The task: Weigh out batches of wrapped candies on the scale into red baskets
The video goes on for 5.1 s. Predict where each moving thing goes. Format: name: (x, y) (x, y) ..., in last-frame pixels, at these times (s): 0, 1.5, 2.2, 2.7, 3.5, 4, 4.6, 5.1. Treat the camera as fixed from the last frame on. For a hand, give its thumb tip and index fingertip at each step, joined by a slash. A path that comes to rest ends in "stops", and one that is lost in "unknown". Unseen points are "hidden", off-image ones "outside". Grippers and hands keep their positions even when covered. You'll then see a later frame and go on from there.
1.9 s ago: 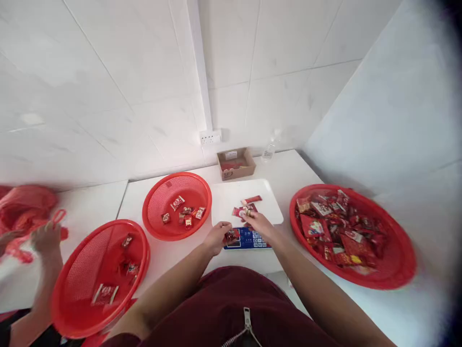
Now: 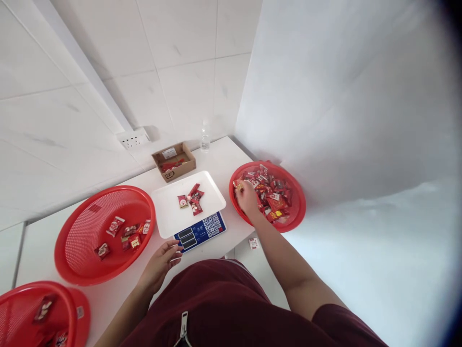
handful of red wrapped candies: hidden (290, 187) (213, 227) (211, 228) (201, 224) (184, 245) (186, 246) (214, 214)
left hand: (179, 245)/(178, 243) (216, 228)/(211, 228) (214, 229)/(210, 228) (190, 228)/(187, 224) (179, 238)/(178, 233) (190, 242)/(191, 252) (192, 241)/(190, 251) (150, 243)/(152, 242)
right hand: (238, 190)/(236, 181) (284, 183)/(282, 183) (204, 227)/(202, 228) (201, 228)/(203, 225) (191, 210)/(193, 211) (176, 231)/(176, 231) (186, 236)/(194, 245) (214, 205)/(218, 212)

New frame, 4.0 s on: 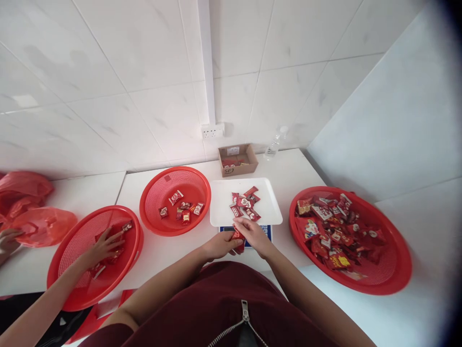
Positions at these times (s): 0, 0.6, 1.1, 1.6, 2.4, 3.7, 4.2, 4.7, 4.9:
handful of red wrapped candies: (238, 239) (239, 241) (274, 224) (291, 214) hidden hidden hidden hidden hidden
left hand: (247, 240)/(242, 249) (249, 240)/(240, 247) (206, 222)/(207, 222) (197, 232)/(198, 222) (185, 235)/(184, 235) unknown
right hand: (235, 223)/(232, 223) (242, 232)/(246, 244) (279, 215)/(278, 224) (300, 213)/(300, 218) (297, 230)/(297, 225) (297, 231)/(295, 228) stops

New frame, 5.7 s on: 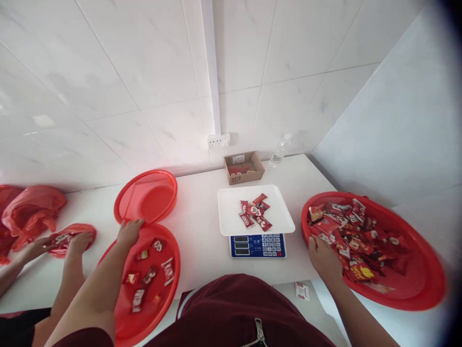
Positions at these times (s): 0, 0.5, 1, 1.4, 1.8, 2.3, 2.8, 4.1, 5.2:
small red plastic basket: (147, 198) (165, 200) (185, 222) (185, 222) (185, 222) (183, 226) (184, 226) (183, 218) (183, 214)
batch of red and white wrapped candies: (255, 212) (255, 212) (255, 212) (255, 212) (255, 212) (256, 208) (196, 222) stops
left hand: (134, 232)/(146, 222) (162, 222)/(164, 219) (226, 223)/(223, 210) (252, 220)/(249, 204) (223, 216)/(224, 208) (211, 250)/(213, 234) (204, 252)/(213, 235) (204, 242)/(210, 228) (212, 234)/(208, 223)
right hand: (311, 239)/(308, 237) (311, 239)/(310, 237) (311, 238)/(309, 236) (312, 239)/(308, 236) (296, 232)/(295, 223) (260, 218)/(251, 212) (228, 207)/(228, 195) (269, 203)/(271, 193) (347, 235)/(348, 232)

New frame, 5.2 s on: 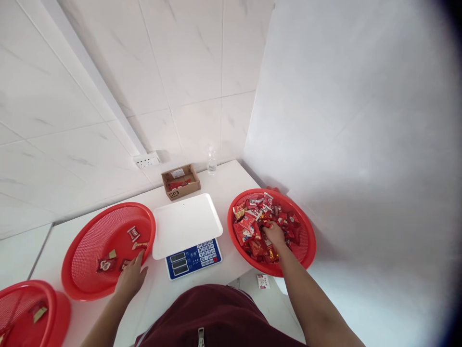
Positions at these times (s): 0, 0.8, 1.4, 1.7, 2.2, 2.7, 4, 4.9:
handful of red and orange candies: (266, 227) (284, 224) (278, 226) (271, 218) (256, 224) (205, 216) (198, 221) (189, 221)
left hand: (143, 264)/(141, 252) (148, 266)/(142, 252) (144, 270)/(143, 253) (143, 271)/(144, 253) (141, 274)/(145, 255) (137, 279)/(143, 258) stops
right hand: (263, 227)/(265, 223) (280, 221)/(280, 220) (273, 223)/(274, 224) (266, 218)/(270, 217) (250, 227)/(254, 224) (203, 217)/(206, 217) (200, 217)/(200, 220) (184, 218)/(190, 220)

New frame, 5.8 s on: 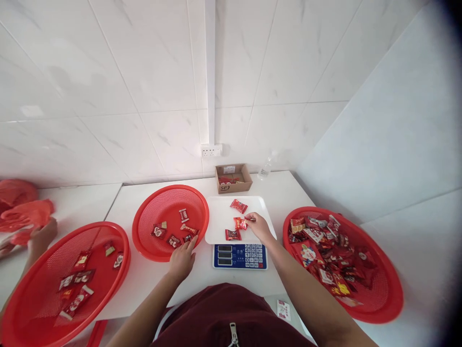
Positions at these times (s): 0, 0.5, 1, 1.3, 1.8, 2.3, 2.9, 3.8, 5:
handful of red and orange candies: (239, 223) (237, 221) (237, 221) (237, 221) (237, 221) (231, 220) stops
small dark red candy: hidden hidden hidden (340, 243) (251, 233) (247, 230) stops
left hand: (191, 253)/(195, 237) (193, 247)/(194, 234) (196, 243)/(195, 230) (196, 243)/(196, 230) (195, 248)/(197, 231) (194, 249)/(197, 232) (192, 247)/(195, 232) (195, 243)/(192, 232) (192, 247)/(193, 234)
right hand: (246, 220)/(245, 219) (329, 251)/(327, 249) (319, 250)/(324, 247) (334, 241)/(344, 245) (249, 221)/(250, 212) (227, 222)/(227, 222) (233, 222)/(233, 209) (319, 250)/(320, 248) (253, 228)/(252, 224)

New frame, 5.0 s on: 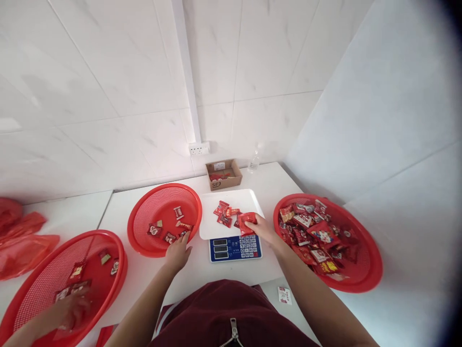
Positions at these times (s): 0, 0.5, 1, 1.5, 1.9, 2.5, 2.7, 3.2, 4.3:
large red candy packet: (248, 223) (228, 211) (236, 205) stops
left hand: (189, 245)/(188, 233) (185, 252)/(187, 238) (185, 253)/(186, 238) (173, 250)/(173, 242) (164, 251)/(163, 245) (167, 254)/(169, 248) (168, 254)/(169, 249) (173, 265)/(173, 258) (156, 278)/(146, 270)
right hand: (245, 220)/(245, 216) (233, 227)/(226, 216) (239, 212)/(238, 206) (277, 236)/(281, 226) (277, 239)/(283, 232) (277, 240)/(282, 233) (277, 240)/(282, 234) (278, 243)/(281, 233) (278, 245)/(280, 235)

